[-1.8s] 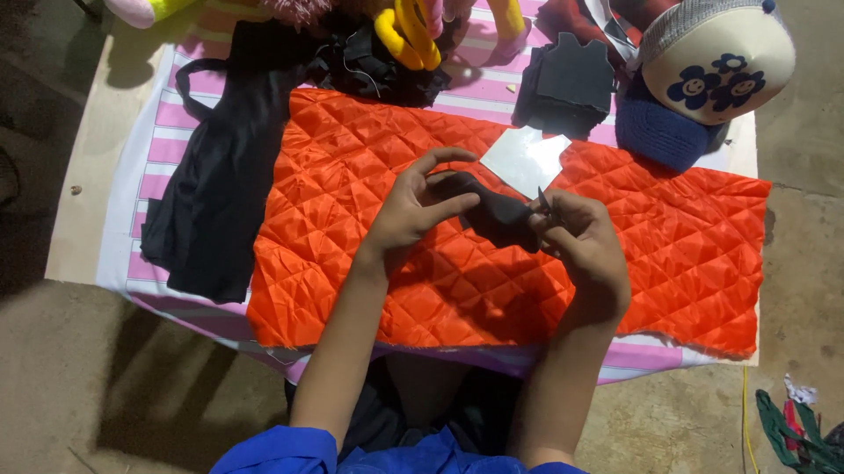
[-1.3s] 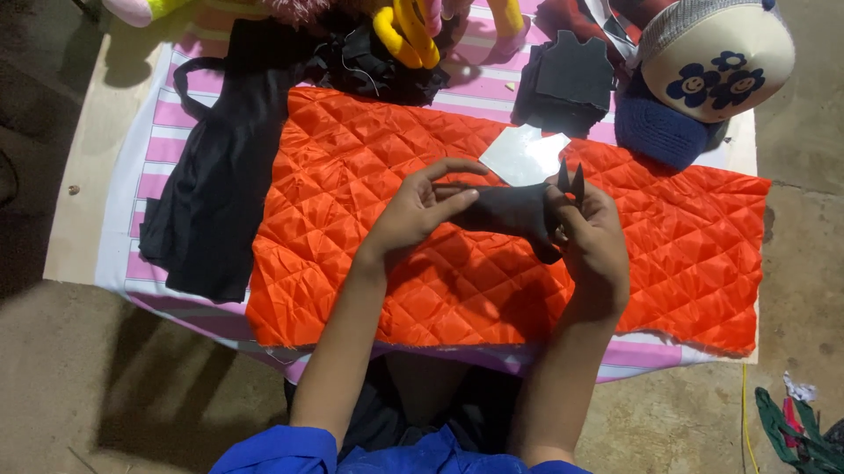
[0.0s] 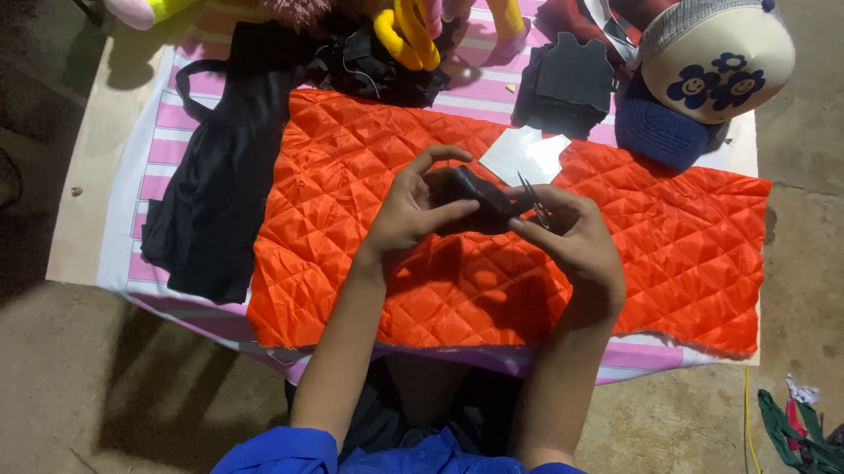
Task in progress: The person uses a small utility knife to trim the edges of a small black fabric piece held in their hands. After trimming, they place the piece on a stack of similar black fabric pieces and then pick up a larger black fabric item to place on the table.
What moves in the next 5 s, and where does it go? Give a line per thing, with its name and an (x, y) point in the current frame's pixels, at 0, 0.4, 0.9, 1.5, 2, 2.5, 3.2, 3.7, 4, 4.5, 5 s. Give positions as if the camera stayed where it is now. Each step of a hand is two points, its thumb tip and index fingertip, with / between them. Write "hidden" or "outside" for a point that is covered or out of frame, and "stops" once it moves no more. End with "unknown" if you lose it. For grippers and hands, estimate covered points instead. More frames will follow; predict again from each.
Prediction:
small black fabric piece: (475, 203) (480, 220) (491, 233) (469, 190) (487, 219) (515, 225) (494, 198) (483, 204) (484, 201) (479, 184) (463, 182)
small metal thread snips: (535, 201) (534, 198) (553, 198) (550, 190) (541, 201) (572, 196) (555, 189) (552, 179) (541, 183) (525, 164) (511, 187)
left hand: (479, 211)/(474, 154) (487, 214)/(493, 174) (502, 249)/(515, 188) (475, 188)/(467, 138) (486, 223)/(481, 151) (497, 250)/(504, 167) (476, 187)/(488, 196) (483, 197)/(486, 158) (479, 198)/(479, 170) (481, 192)/(476, 177) (477, 182)/(476, 162)
right hand: (507, 226)/(507, 192) (508, 218)/(508, 188) (517, 219)/(521, 189) (521, 199)/(523, 183) (512, 225)/(515, 193) (541, 214)/(541, 185) (530, 207)/(529, 178) (538, 184)/(529, 166) (511, 202)/(517, 171) (486, 192)/(498, 154) (517, 193)/(498, 184)

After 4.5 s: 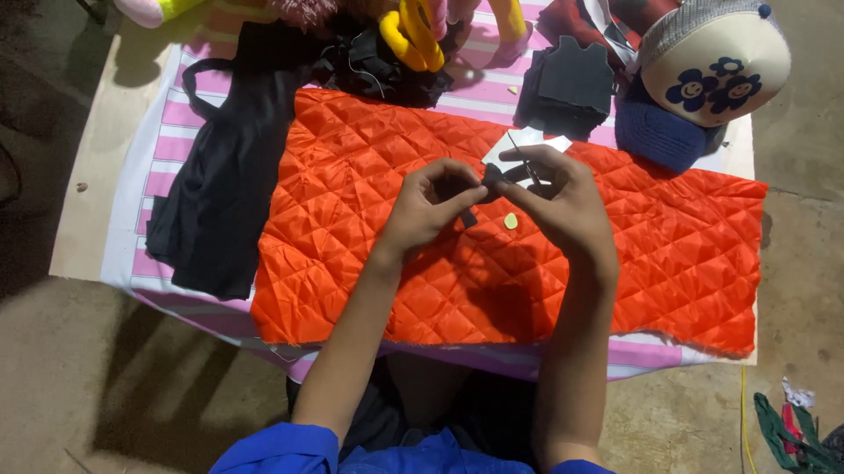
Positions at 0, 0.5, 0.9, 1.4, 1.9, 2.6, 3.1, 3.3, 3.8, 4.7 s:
small black fabric piece: (481, 183) (465, 181) (477, 166) (477, 188) (476, 190) (476, 193) stops
small metal thread snips: (526, 163) (513, 186) (517, 193) (506, 207) (497, 206) stops
left hand: (483, 191)/(478, 176) (479, 180)/(478, 161) (492, 180)/(486, 141) (488, 206)/(486, 166) (489, 210)/(485, 168) (491, 216)/(488, 172) (493, 218)/(492, 171) stops
right hand: (488, 190)/(500, 154) (518, 192)/(499, 184) (530, 197)/(506, 185) (519, 209)/(491, 201) (514, 212)/(486, 208) (510, 218)/(488, 216) (510, 217)/(491, 223) (512, 216)/(493, 218) (506, 217)/(485, 222) (503, 213)/(489, 232)

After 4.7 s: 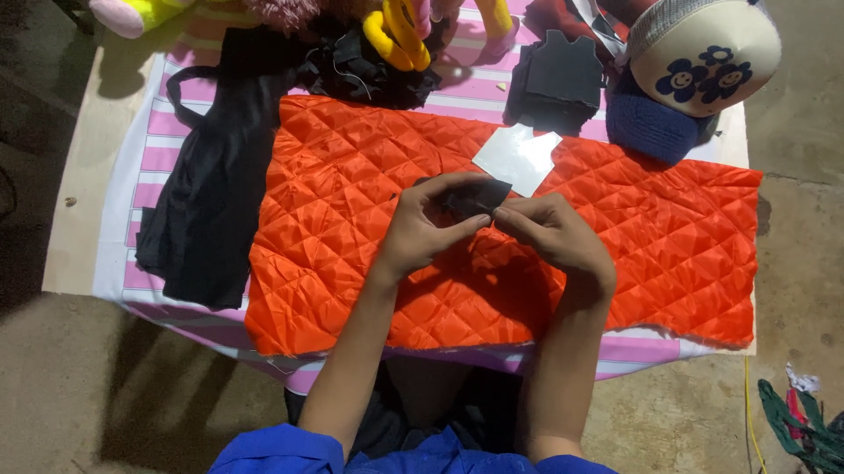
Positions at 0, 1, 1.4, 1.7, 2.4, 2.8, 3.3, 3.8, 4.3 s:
left hand: (493, 225)/(488, 174) (490, 215)/(486, 168) (475, 206)/(470, 170) (481, 218)/(481, 177) (485, 230)/(488, 182) (482, 227)/(484, 180) (482, 227)/(482, 178) (487, 228)/(486, 177) (489, 232)/(492, 176)
right hand: (498, 217)/(485, 236) (504, 210)/(517, 248) (503, 212)/(520, 250) (502, 221)/(520, 254) (501, 224)/(506, 255) (504, 224)/(503, 250) (504, 224)/(499, 246) (503, 223)/(502, 246) (498, 222)/(505, 251)

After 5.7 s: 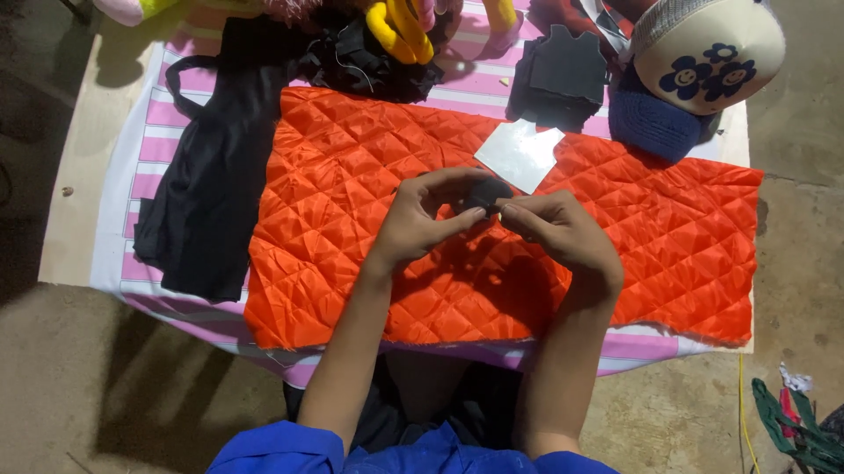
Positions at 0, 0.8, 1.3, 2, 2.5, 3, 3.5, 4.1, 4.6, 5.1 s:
small black fabric piece: (484, 196) (487, 197) (480, 182) (485, 186) (474, 205) (471, 201) (460, 192) (460, 207) (465, 226) (480, 209)
small metal thread snips: (498, 208) (499, 208) (499, 197) (534, 182) (525, 194) (522, 191) (532, 177) (528, 180) (530, 182) (546, 173)
left hand: (489, 214)/(488, 170) (495, 224)/(495, 175) (487, 204)/(482, 160) (467, 199)/(466, 163) (467, 197)/(463, 183) (472, 193)/(465, 151) (454, 175)/(469, 161) (467, 191)/(478, 164) (481, 205)/(483, 180) (476, 196)/(477, 173)
right hand: (505, 212)/(491, 227) (501, 211)/(489, 230) (515, 202)/(492, 200) (501, 208)/(505, 186) (502, 223)/(499, 200) (498, 212)/(497, 189) (510, 199)/(511, 181) (501, 196)/(503, 188) (497, 211)/(506, 186) (509, 195)/(521, 176)

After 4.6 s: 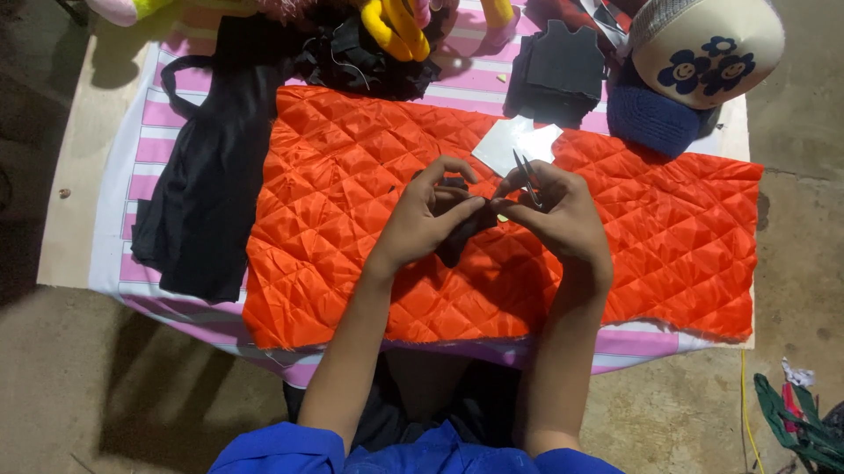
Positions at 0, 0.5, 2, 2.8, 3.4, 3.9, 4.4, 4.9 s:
small black fabric piece: (463, 225) (478, 208) (468, 188) (438, 169) stops
small metal thread snips: (527, 180) (544, 171) (532, 173) (492, 188) stops
left hand: (478, 203)/(480, 179) (474, 195)/(474, 171) (465, 198)/(491, 197) (471, 181)/(456, 153) (477, 185)/(458, 154) (473, 182)/(453, 152) (475, 183)/(453, 150) (479, 185)/(460, 152)
right hand: (495, 209)/(504, 185) (507, 194)/(519, 175) (500, 200)/(507, 179) (500, 184)/(496, 223) (494, 195)/(473, 206) (498, 195)/(475, 188) (499, 197)/(476, 183) (500, 194)/(476, 180)

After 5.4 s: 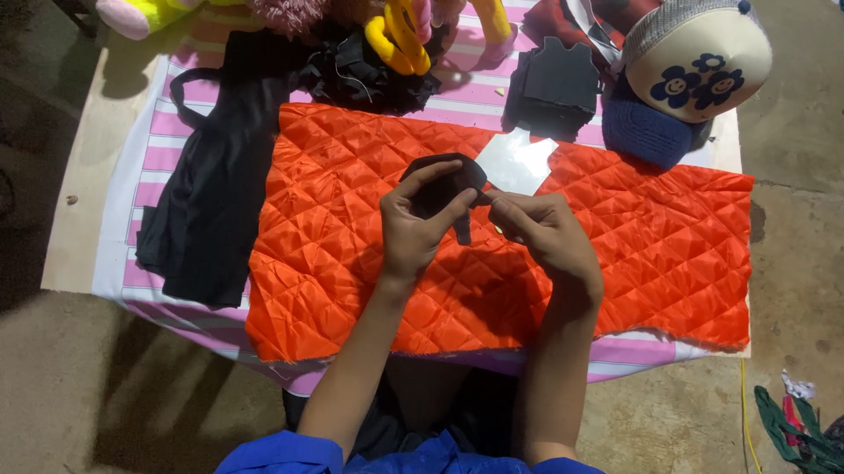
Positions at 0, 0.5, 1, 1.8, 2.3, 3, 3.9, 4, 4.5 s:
small black fabric piece: (443, 182) (442, 182) (443, 184) (445, 185) (447, 184) (459, 188) (478, 233) (484, 221) (482, 248)
small metal thread snips: (491, 196) (491, 197) (490, 196) (491, 193) (491, 190) (515, 179) (526, 194) stops
left hand: (480, 196)/(460, 162) (481, 196)/(461, 162) (484, 197)/(464, 163) (491, 201)/(469, 164) (491, 200)/(470, 163) (480, 192)/(470, 160) (493, 212)/(486, 216) (488, 207)/(486, 205) (492, 225)/(506, 211)
right hand: (497, 205)/(476, 190) (497, 204)/(478, 190) (495, 202)/(476, 196) (495, 197)/(474, 194) (496, 195)/(476, 195) (509, 186)/(495, 177) (507, 209)/(501, 197) stops

